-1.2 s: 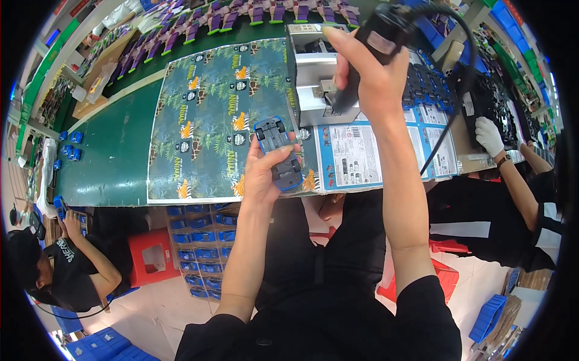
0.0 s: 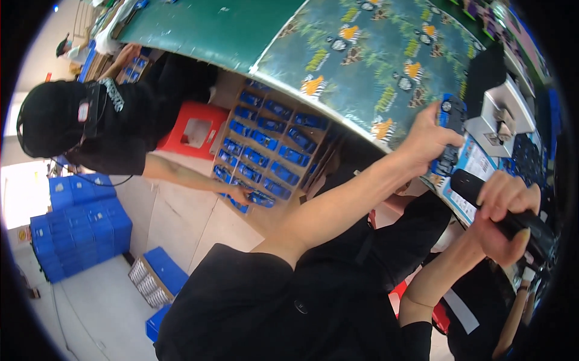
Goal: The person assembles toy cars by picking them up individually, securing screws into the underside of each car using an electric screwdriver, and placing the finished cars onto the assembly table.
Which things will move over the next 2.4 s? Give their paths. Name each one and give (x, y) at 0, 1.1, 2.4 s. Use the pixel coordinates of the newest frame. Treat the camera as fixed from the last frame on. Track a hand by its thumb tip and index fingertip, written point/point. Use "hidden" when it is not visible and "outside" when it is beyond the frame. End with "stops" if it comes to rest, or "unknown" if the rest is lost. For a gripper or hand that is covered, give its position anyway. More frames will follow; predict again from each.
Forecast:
blue toy car: (448, 134) (387, 44) outside
black electric screwdriver: (505, 213) (509, 246) (513, 277)
left hand: (460, 142)/(456, 112) (356, 85)/(383, 36) (516, 178)/(528, 157)
right hand: (521, 247)/(514, 204) (523, 268)/(522, 243) (516, 286)/(516, 263)

